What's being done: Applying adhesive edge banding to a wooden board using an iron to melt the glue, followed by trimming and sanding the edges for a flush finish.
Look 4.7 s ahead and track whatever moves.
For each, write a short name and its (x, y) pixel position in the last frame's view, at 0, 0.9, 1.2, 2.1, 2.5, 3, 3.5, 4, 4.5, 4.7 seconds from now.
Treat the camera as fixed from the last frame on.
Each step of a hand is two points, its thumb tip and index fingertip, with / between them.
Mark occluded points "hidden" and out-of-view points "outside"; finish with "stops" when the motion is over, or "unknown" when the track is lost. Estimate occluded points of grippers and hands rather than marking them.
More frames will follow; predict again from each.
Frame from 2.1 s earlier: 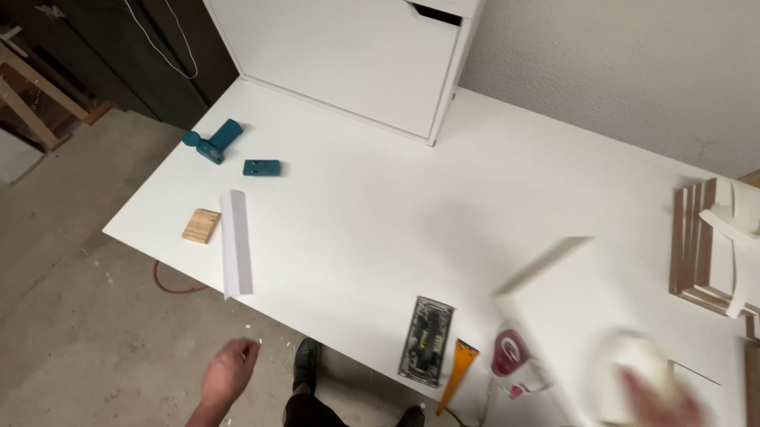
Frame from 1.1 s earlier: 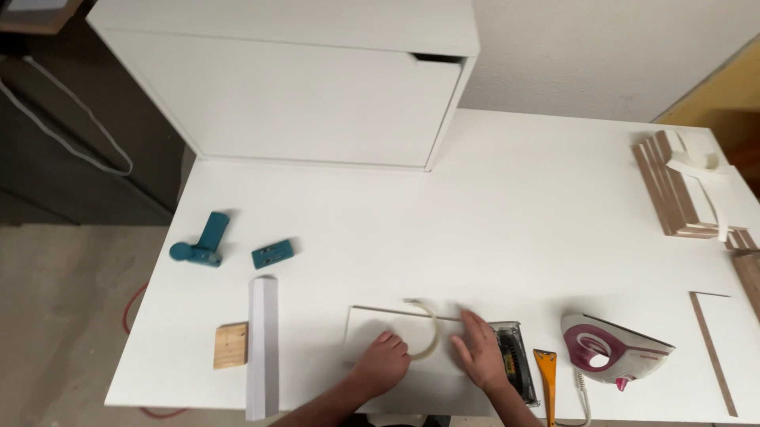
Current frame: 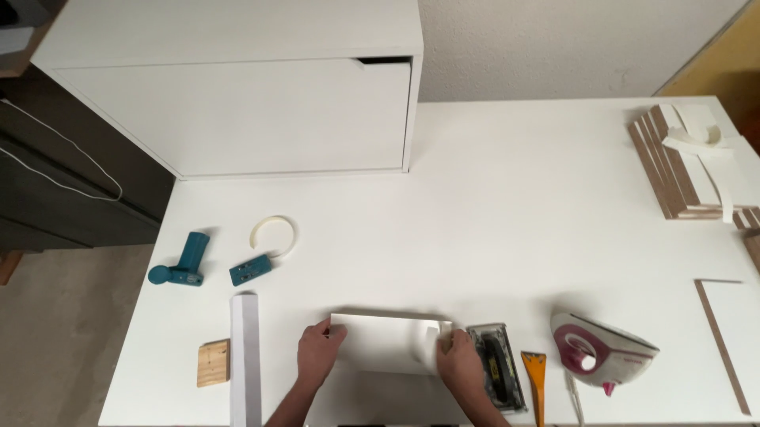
white laminated board: (389, 343) (404, 322) (407, 321) (407, 312) (412, 301) (407, 301) (411, 297) (410, 296) (420, 293) (421, 293)
white edge banding strip: (430, 344) (462, 359) (463, 347) (484, 336) (490, 298) (471, 322) (474, 327) (507, 311) (503, 311) (536, 319)
left hand: (343, 329)/(328, 335) (356, 308)/(332, 316) (356, 298)/(338, 312) (344, 297)/(348, 305) (352, 308)/(344, 323) (350, 303)/(329, 317) (351, 307)/(347, 301) (346, 299)/(327, 304) (353, 302)/(345, 291) (345, 307)/(349, 318)
right hand: (439, 341)/(449, 339) (476, 312)/(472, 326) (482, 313)/(477, 326) (491, 308)/(483, 309) (495, 295)/(485, 299) (484, 302)/(480, 304) (490, 299)/(482, 298) (497, 302)/(490, 296) (502, 302)/(493, 296) (514, 294)/(494, 278)

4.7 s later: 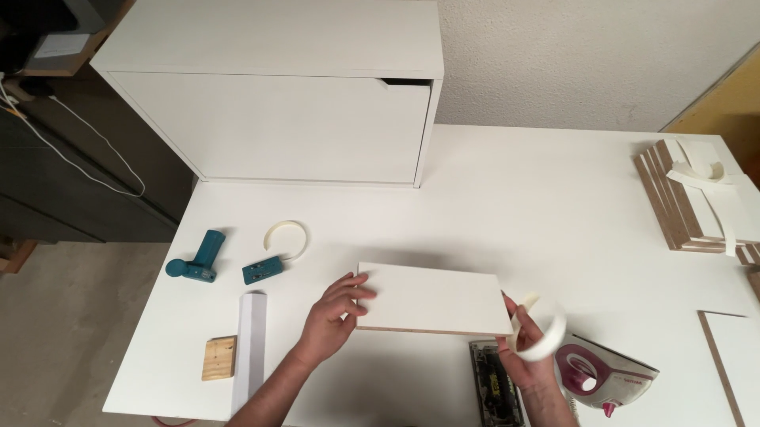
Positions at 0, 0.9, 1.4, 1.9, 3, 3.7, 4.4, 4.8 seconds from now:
white edge banding strip: (540, 330) (517, 311) (476, 310) (491, 359) (424, 294) stops
folded white paper: (251, 349) (251, 349) (251, 349) (251, 349) (251, 349) (251, 349) (251, 349) (257, 313)
left hand: (355, 307)/(359, 317) (363, 296)/(362, 291) (367, 295)/(362, 293) (394, 335)/(397, 306) (372, 293)/(369, 287) (368, 287)/(366, 283) (355, 282)/(352, 281) (255, 331)/(250, 314)
right hand: (519, 308)/(500, 293) (506, 296)/(491, 294) (490, 307)/(480, 311) (500, 338)/(494, 315) (482, 295)/(484, 295) stops

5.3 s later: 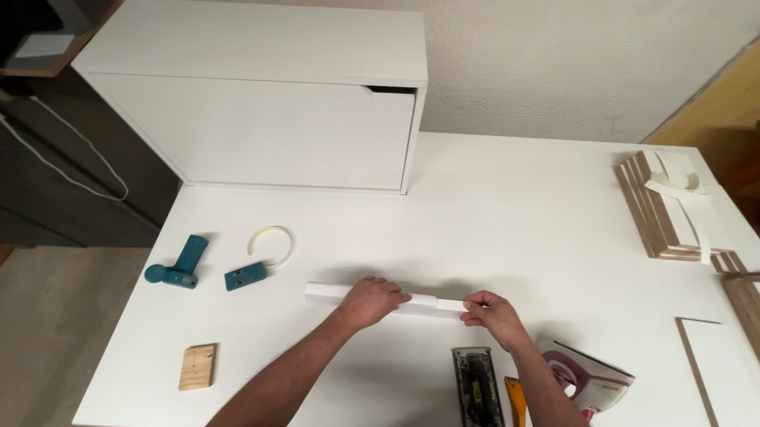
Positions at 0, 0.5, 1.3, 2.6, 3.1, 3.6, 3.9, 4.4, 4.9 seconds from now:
white laminated board: (425, 312) (419, 309) (408, 311) (415, 306) (420, 309) (407, 309) (383, 308) (410, 310) (395, 309)
folded white paper: (368, 297) (408, 303) (405, 304) (408, 299) (408, 300) (407, 301) (377, 301) (438, 308) (379, 301)
white and magenta iron: (587, 378) (587, 378) (587, 378) (579, 335) (496, 316) (457, 307) (422, 306) (373, 301) (420, 307)
left hand: (391, 304)/(406, 299) (436, 308)/(448, 308) (359, 304)/(369, 303) (421, 303)/(422, 309) (422, 307)/(417, 310) (391, 305)/(387, 305) (358, 303)/(359, 297) (363, 309)/(358, 301) (346, 309)/(346, 300)
right hand: (466, 303)/(465, 303) (472, 301)/(470, 302) (470, 307)/(470, 303) (565, 360)/(578, 353) (482, 299)/(505, 302) (444, 296)/(467, 295) (407, 293)/(431, 290) (358, 290)/(383, 284) (408, 294)/(433, 290)

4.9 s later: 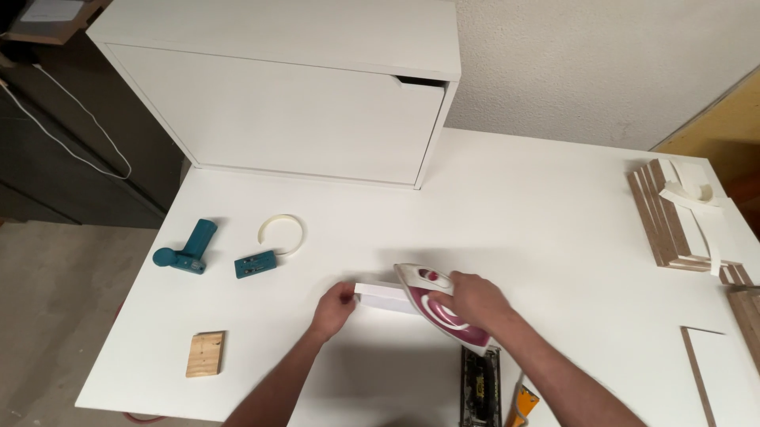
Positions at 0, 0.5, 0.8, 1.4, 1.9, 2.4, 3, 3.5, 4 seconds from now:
white laminated board: (410, 305) (417, 303) (409, 307) (441, 309) (416, 304) (421, 304) (418, 304) (419, 304) (405, 308)
folded white paper: (395, 297) (405, 296) (389, 300) (460, 307) (401, 296) (421, 301) (425, 301) (417, 299) (385, 299)
white and magenta iron: (443, 306) (462, 304) (429, 304) (381, 295) (455, 303) (476, 304) (503, 313) (483, 312) (433, 307)
left hand: (359, 302)/(359, 293) (367, 299)/(365, 302) (352, 303)/(351, 299) (350, 300)/(355, 300) (372, 299)/(366, 308) (392, 288)/(386, 310) (390, 290)/(384, 305) (391, 302)/(381, 305) (364, 299)/(363, 304)
right hand: (431, 292)/(454, 289) (450, 293)/(477, 300) (415, 287)/(438, 284) (366, 283)/(391, 279) (439, 290)/(465, 293) (464, 294)/(487, 290) (492, 302)/(511, 297) (468, 302)/(489, 296) (421, 294)/(446, 289)

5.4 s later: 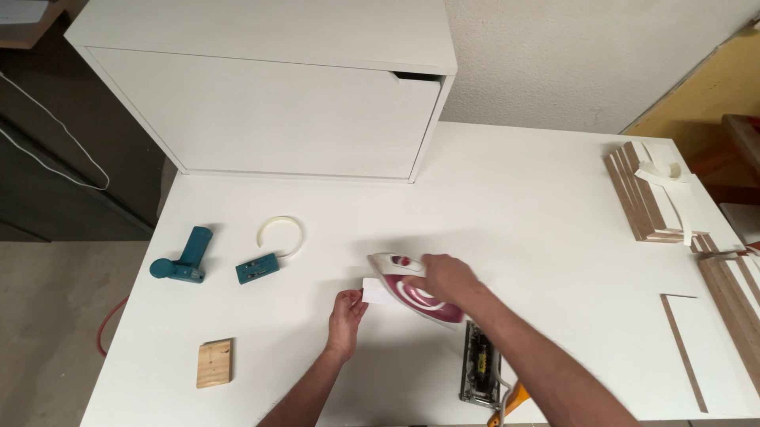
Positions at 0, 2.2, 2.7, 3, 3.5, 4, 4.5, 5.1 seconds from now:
white laminated board: (389, 297) (428, 291) (428, 291) (432, 292) (425, 289) stops
white edge banding strip: hidden (428, 286) (428, 286) (433, 287) (425, 285) (369, 283) (416, 288) (421, 285)
folded white paper: (378, 291) (307, 271) stops
white and magenta iron: (416, 288) (627, 340) stops
small wooden block: (215, 363) (217, 361) (433, 353) (512, 292) (467, 283) (380, 277) (444, 290) (458, 285)
left hand: (349, 301)/(358, 296) (234, 377)/(214, 356) (416, 389)/(407, 356) (387, 305)/(375, 273) (389, 297)/(380, 292) (379, 296)/(374, 296) (388, 294)/(376, 295) (388, 291)/(374, 291)
right hand: (402, 279)/(426, 270) (482, 390)/(483, 389) (424, 356)/(408, 354) (491, 310)/(501, 280) (455, 302)/(459, 273) (374, 295)/(378, 267) (432, 307)/(439, 274) (450, 305)/(451, 272)

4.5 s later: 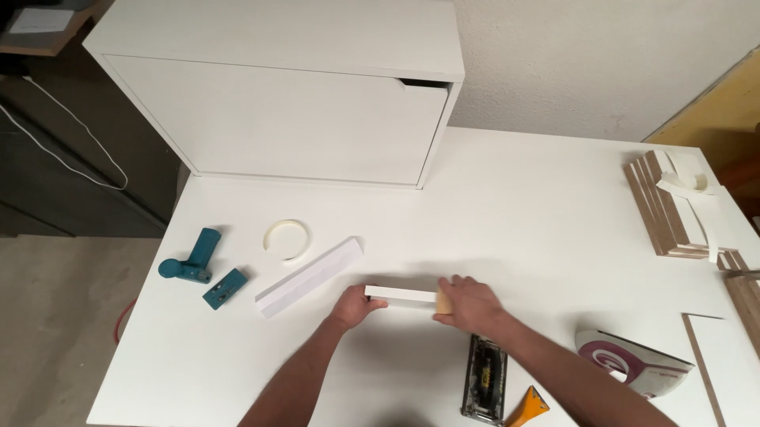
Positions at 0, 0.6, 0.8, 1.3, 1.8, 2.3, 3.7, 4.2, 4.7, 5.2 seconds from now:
white laminated board: (425, 300) (427, 298) (392, 296) (380, 295) (431, 301) (428, 300) (428, 300) (428, 300) (428, 300) (441, 304)
white edge banding strip: (418, 295) (424, 293) (385, 291) (376, 289) (431, 296) (428, 295) (428, 295) (428, 295) (428, 295) (441, 299)
small wooden block: (443, 300) (458, 295) (402, 290) (390, 287) (501, 306) (414, 396) (226, 357) (226, 357) (226, 357) hidden
teal end cutter with handle and knob: (194, 259) (194, 259) (194, 259) (194, 259) (194, 259) (194, 259) (192, 245) (400, 368) (447, 344) (483, 275)
left hand: (389, 301)/(377, 301) (389, 298)/(375, 297) (389, 301)/(379, 300) (388, 298)/(379, 298) (391, 306)/(380, 301) (379, 347)/(371, 364) (198, 258)/(177, 253) (387, 356)/(388, 359) (434, 359)/(429, 335) (479, 292)/(459, 279)
right hand: (433, 316)/(442, 283) (452, 314)/(454, 281) (398, 308)/(401, 277) (382, 308)/(392, 273) (491, 323)/(500, 293) (401, 417)/(409, 377) (406, 405)/(415, 402) (399, 398)/(415, 353) (485, 328)/(461, 345) (473, 314)/(484, 299)

